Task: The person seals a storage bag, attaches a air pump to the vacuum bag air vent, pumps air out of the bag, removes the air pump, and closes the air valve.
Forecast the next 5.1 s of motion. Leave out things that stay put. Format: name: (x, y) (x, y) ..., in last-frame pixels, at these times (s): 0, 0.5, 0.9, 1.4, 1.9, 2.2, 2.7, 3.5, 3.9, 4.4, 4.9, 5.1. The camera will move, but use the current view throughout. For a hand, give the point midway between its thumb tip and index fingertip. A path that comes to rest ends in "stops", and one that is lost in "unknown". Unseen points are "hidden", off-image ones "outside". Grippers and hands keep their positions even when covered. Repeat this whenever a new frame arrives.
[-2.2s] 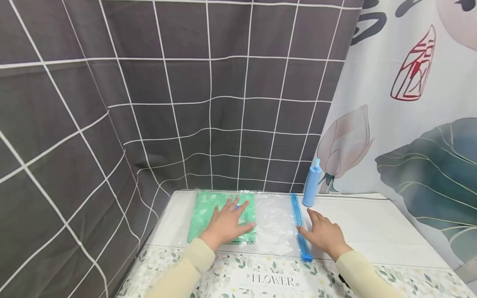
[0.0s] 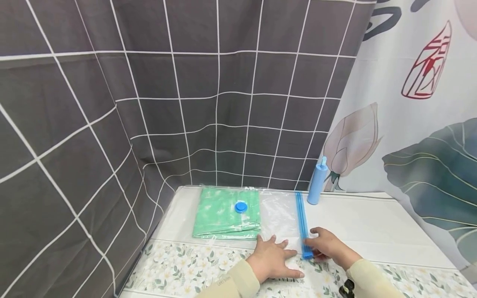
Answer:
small blue sealing clip: (308, 255) (306, 255) (306, 255) (306, 252) (307, 248) (308, 247) (306, 245) (306, 242) (306, 239) (306, 233) stops
left hand: (305, 265) (307, 265) (307, 265) (305, 259) (304, 252) (305, 257) (305, 260) (303, 256) stops
right hand: (313, 240) (311, 250) (310, 253) (310, 252) (311, 250) (311, 250) (310, 249) (309, 242) (313, 236) (314, 230) stops

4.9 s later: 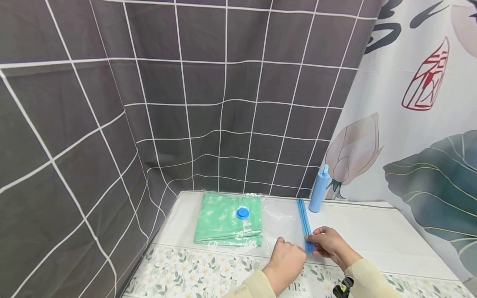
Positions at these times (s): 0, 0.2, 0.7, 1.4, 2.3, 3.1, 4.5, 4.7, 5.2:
small blue sealing clip: (308, 238) (307, 239) (306, 239) (306, 237) (305, 233) (306, 231) (305, 227) stops
left hand: (304, 261) (304, 263) (303, 265) (303, 267) (303, 267) (302, 270) stops
right hand: (313, 238) (314, 238) (313, 238) (314, 237) (314, 234) (314, 231) (313, 229) stops

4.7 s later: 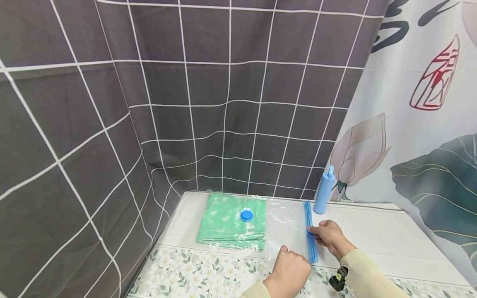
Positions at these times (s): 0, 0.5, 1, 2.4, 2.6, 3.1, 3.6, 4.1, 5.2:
small blue sealing clip: (309, 229) (309, 229) (310, 227) (311, 224) (310, 224) (310, 223) stops
right hand: (318, 230) (318, 230) (318, 227) (319, 225) (319, 225) (319, 224) (319, 224) stops

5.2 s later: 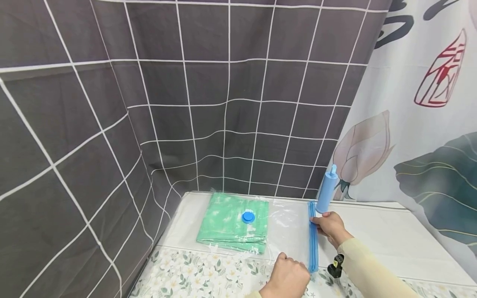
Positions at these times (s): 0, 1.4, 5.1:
small blue sealing clip: (312, 219) (314, 217) (317, 207)
right hand: (321, 221) (323, 220) (326, 210)

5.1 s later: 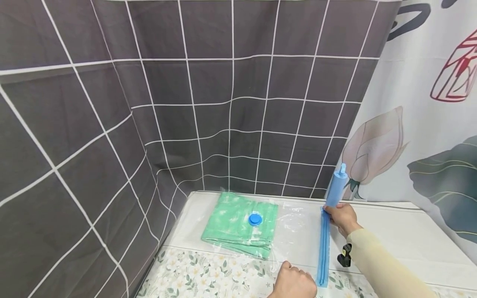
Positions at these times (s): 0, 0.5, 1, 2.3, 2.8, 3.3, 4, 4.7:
right hand: (335, 211) (332, 221) (329, 226) (331, 226) (308, 217) (257, 218) (254, 221) (253, 222)

